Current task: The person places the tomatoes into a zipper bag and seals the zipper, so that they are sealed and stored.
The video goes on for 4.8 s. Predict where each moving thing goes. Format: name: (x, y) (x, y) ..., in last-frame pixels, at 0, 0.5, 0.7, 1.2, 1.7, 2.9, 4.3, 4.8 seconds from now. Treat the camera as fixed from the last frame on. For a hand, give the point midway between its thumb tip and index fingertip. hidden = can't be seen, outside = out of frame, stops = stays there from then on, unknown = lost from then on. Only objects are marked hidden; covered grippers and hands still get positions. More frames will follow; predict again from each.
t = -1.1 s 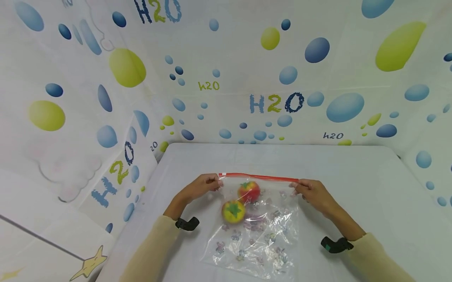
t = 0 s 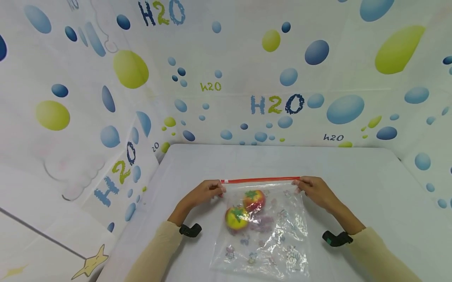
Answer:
left hand: (218, 192) (222, 184) (222, 181) (223, 181) (223, 181) (221, 183) (223, 180) (218, 180)
right hand: (289, 184) (291, 183) (291, 183) (292, 179) (268, 172) (219, 181) (226, 181) (240, 181)

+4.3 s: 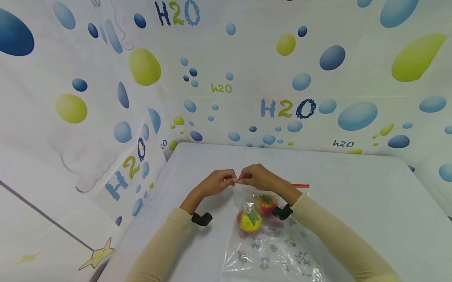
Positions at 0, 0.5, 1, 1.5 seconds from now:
clear zipper bag with red seal: (272, 230) (266, 229) (262, 228) (259, 226)
left hand: (231, 182) (226, 181) (222, 181) (219, 181)
right hand: (234, 183) (247, 184) (270, 184) (287, 183)

